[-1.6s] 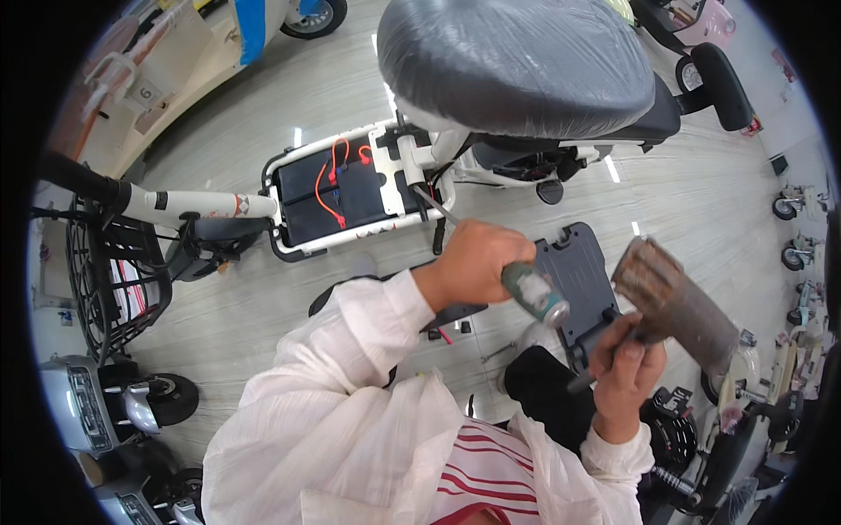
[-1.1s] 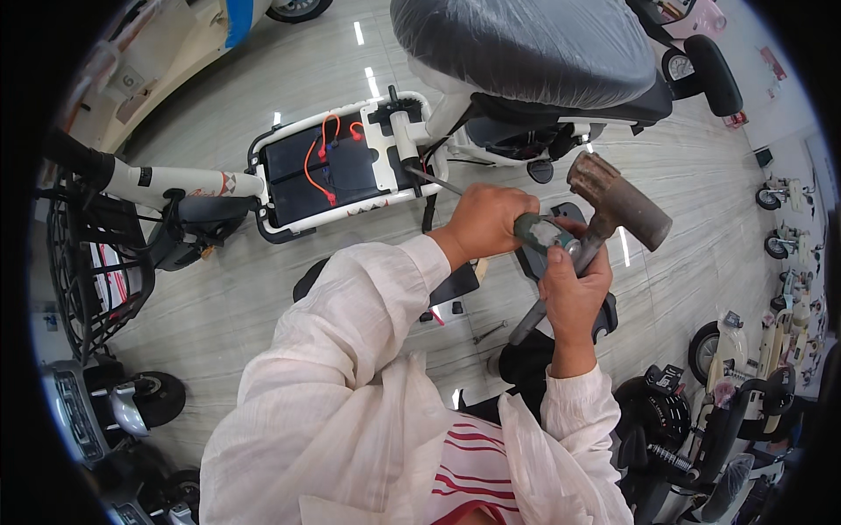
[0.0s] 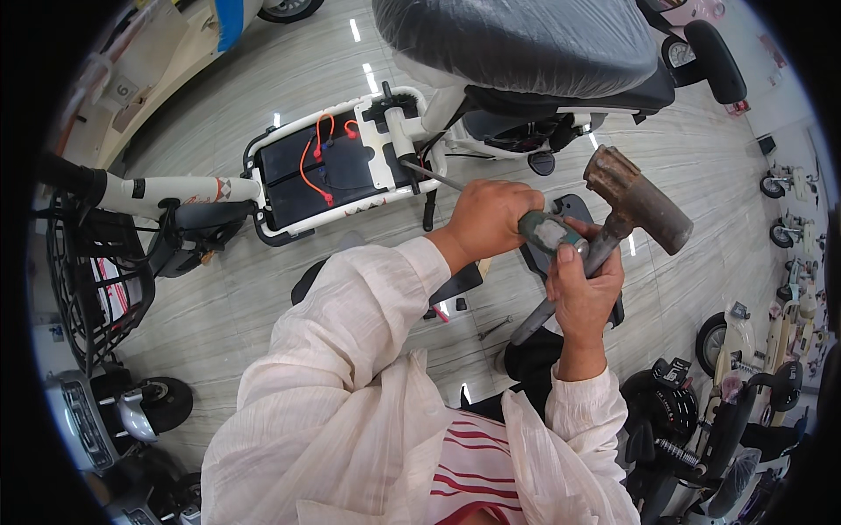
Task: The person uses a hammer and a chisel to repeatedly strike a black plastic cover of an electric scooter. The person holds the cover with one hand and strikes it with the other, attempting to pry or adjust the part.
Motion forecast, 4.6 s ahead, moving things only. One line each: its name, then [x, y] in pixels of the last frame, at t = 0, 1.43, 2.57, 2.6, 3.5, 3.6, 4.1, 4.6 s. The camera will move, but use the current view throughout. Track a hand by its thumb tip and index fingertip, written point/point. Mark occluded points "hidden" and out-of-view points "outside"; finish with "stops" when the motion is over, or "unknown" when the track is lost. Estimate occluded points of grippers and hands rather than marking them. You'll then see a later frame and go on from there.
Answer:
long green-handled screwdriver (chisel): [535, 227] [537, 229] [518, 213] [518, 214] [293, 137] [252, 141] [258, 104] [430, 86]
rusty hammer with metal handle: [603, 243] [609, 317] [628, 334] [617, 329] [516, 287] [509, 300] [501, 315] [494, 311]
left hand: [536, 226]/[529, 215] [534, 232]/[529, 221] [531, 218]/[513, 211] [536, 216]/[512, 211] [342, 91]/[343, 125] [295, 83]/[303, 124] [296, 59]/[298, 91] [430, 86]/[416, 79]
right hand: [558, 245]/[568, 227] [608, 326]/[581, 325] [610, 334]/[587, 319] [604, 332]/[583, 319] [507, 263]/[506, 275] [504, 276]/[505, 284] [491, 319]/[487, 324] [429, 168]/[431, 165]

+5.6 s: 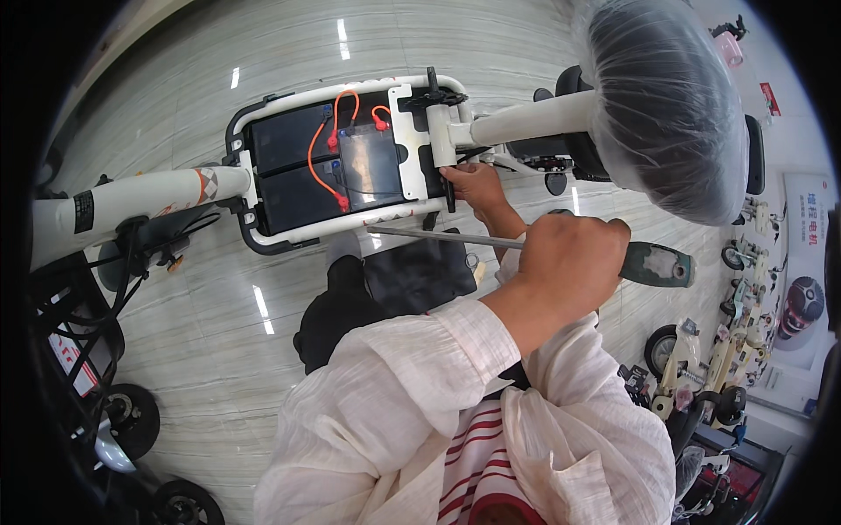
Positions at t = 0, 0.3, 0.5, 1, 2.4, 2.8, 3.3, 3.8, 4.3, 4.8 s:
long green-handled screwdriver (chisel): [633, 260] [633, 264] [632, 268] [594, 295] [467, 331] [457, 330] [444, 321] [461, 319] [488, 379] [468, 380]
left hand: [609, 266]/[601, 252] [604, 268]/[602, 255] [611, 267]/[605, 252] [564, 292]/[575, 274] [441, 202]/[441, 203] [440, 200]/[441, 200] [430, 197]/[437, 196] [433, 204]/[438, 206] [464, 405]/[527, 347] [477, 366]/[500, 361]
right hand: [442, 167]/[443, 173] [436, 171]/[448, 175] [450, 175]/[459, 173] [599, 309]/[609, 288] [515, 361]/[482, 365] [502, 362]/[474, 367] [487, 362]/[466, 364] [518, 356]/[484, 355] [537, 354]/[473, 356] [514, 297]/[484, 296]

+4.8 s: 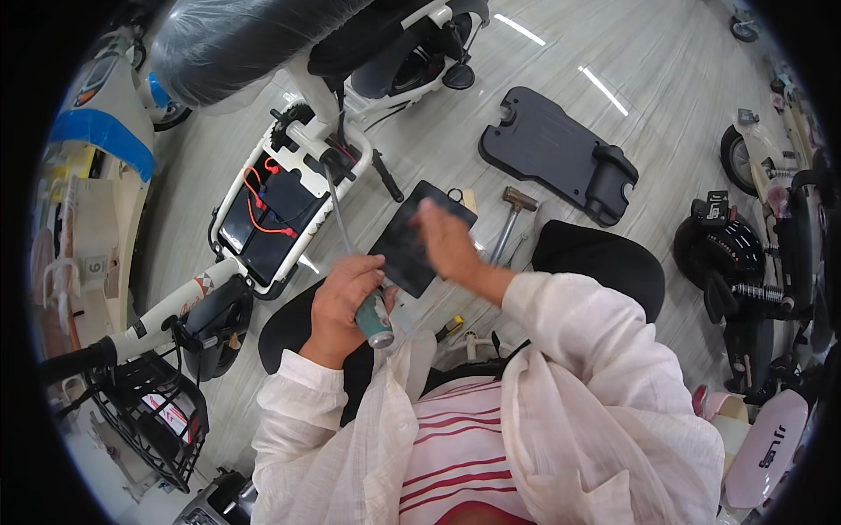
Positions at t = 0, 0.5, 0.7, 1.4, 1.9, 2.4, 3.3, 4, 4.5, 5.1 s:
long green-handled screwdriver (chisel): [368, 308] [348, 333] [351, 333] [340, 313] [333, 307] [335, 308] [324, 302] [306, 297] [290, 308] [399, 276]
rusty hammer with metal handle: [506, 230] [509, 240] [518, 236] [473, 207] [432, 381] [424, 387] [408, 372] [391, 366] [470, 250] [539, 208]
left hand: [390, 291]/[379, 276] [369, 307]/[358, 298] [373, 304]/[362, 293] [356, 296]/[348, 290] [351, 294]/[342, 288] [355, 292]/[343, 287] [348, 287]/[333, 278] [327, 279]/[318, 276] [321, 287]/[306, 279] [428, 277]/[422, 254]
right hand: [427, 207]/[418, 224] [501, 236]/[513, 239] [510, 234]/[519, 238] [446, 191]/[461, 210] [429, 418]/[443, 376] [419, 421]/[436, 381] [407, 407]/[425, 368] [390, 394]/[413, 358] [439, 243]/[455, 261] [522, 165]/[527, 198]

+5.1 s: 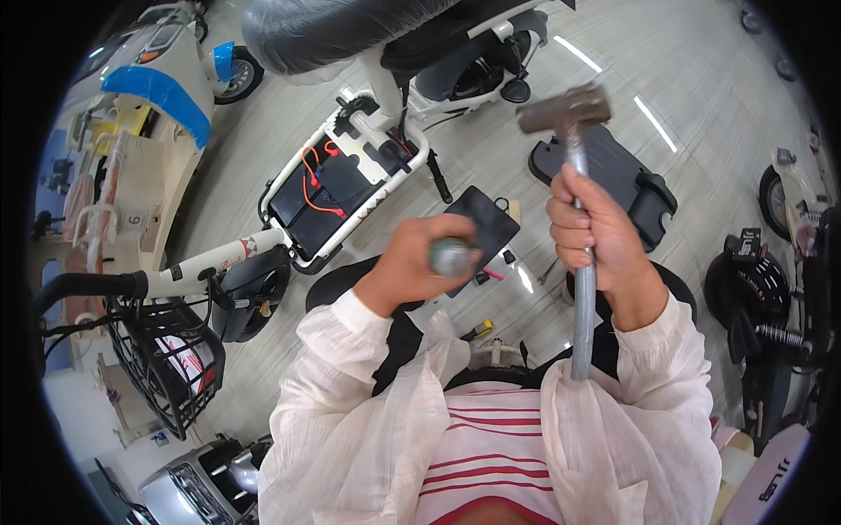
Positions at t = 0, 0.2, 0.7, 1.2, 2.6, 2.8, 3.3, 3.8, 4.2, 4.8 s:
long green-handled screwdriver (chisel): [447, 255] [522, 223] [565, 188] [570, 156] [535, 166] [532, 165] [542, 162] [542, 152] [545, 151] [545, 145]
rusty hammer with metal handle: [580, 207] [603, 169] [606, 208] [628, 181] [578, 184] [576, 184] [609, 183] [602, 206] [607, 197] [613, 184]
left hand: [473, 261]/[471, 237] [521, 236]/[523, 200] [550, 199]/[558, 166] [540, 157]/[543, 151] [515, 164]/[513, 159] [535, 166]/[533, 150] [544, 171]/[546, 157] [544, 162]/[544, 146] [544, 158]/[542, 143] [544, 154]/[545, 137]
right hand: [568, 166]/[570, 196] [587, 145]/[572, 160] [581, 178]/[583, 188] [611, 148]/[613, 162] [568, 161]/[565, 171] [564, 163]/[562, 174] [615, 154]/[600, 165] [594, 180]/[592, 193] [602, 171]/[598, 185] [610, 157]/[605, 169]

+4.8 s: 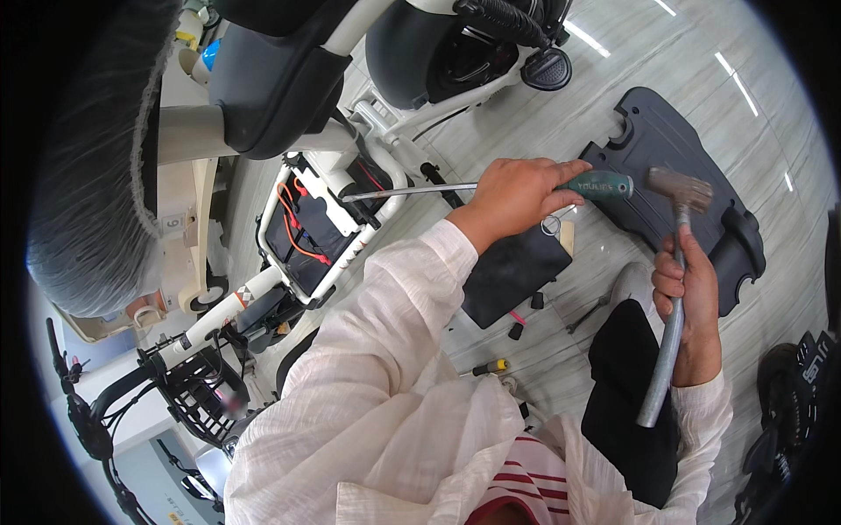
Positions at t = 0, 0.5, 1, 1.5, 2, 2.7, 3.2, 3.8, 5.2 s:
long green-handled screwdriver (chisel): [583, 184] [583, 172] [568, 200] [471, 212] [376, 319] [290, 352] [291, 350] [284, 347] [281, 380]
rusty hammer with metal handle: [678, 276] [715, 277] [691, 350] [714, 462] outside outside outside outside [551, 335]
left hand: [579, 203]/[586, 167] [568, 203]/[590, 146] [550, 232]/[576, 164] [501, 258]/[471, 192] [400, 308]/[353, 308] [290, 352]/[277, 343] [290, 343]/[273, 341] [286, 328]/[270, 338] [315, 380]/[317, 378]
right hand: [688, 224]/[674, 246] [736, 232]/[707, 253] [668, 307]/[672, 291] [680, 341]/[695, 309] [620, 465]/[618, 457] outside outside [359, 495]/[338, 500] [565, 279]/[563, 287]

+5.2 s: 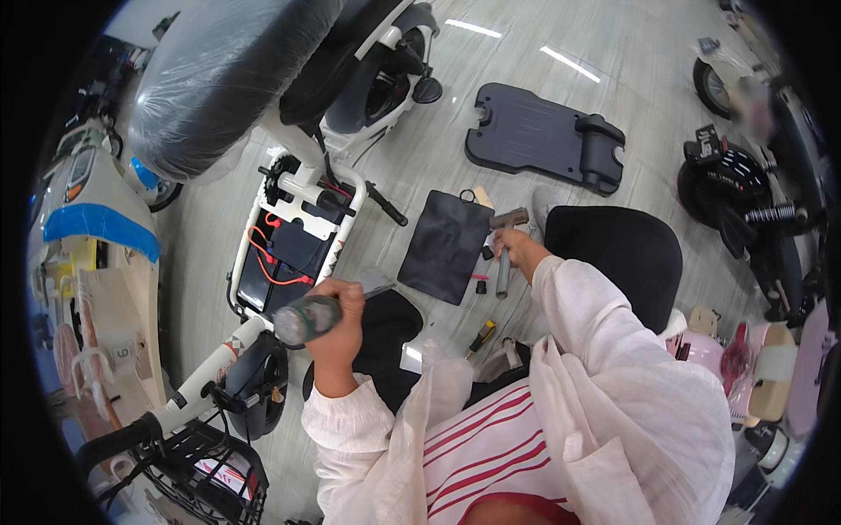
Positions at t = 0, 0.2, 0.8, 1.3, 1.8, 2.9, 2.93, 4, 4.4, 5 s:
long green-handled screwdriver (chisel): [319, 312] [366, 319] [459, 358] [417, 373] [410, 378] [431, 267] [434, 267] [398, 295] [393, 297] [371, 310]
rusty hammer with metal handle: [506, 248] [502, 223] stops
left hand: [357, 281]/[355, 295] [407, 291]/[384, 297] [460, 342]/[444, 329] [405, 354]/[403, 340] [399, 360]/[399, 345] [418, 278]/[412, 249] [419, 278]/[413, 245] [346, 229]/[348, 232] [345, 228]/[349, 227] [331, 232]/[341, 228]
right hand: [493, 233]/[495, 238] [496, 206]/[494, 215] [439, 203]/[445, 201] [323, 207]/[337, 205] [325, 210]/[341, 201] [431, 287]/[424, 261] [437, 291]/[428, 261] [415, 335]/[408, 289] [403, 333]/[396, 278] [371, 357]/[374, 293]

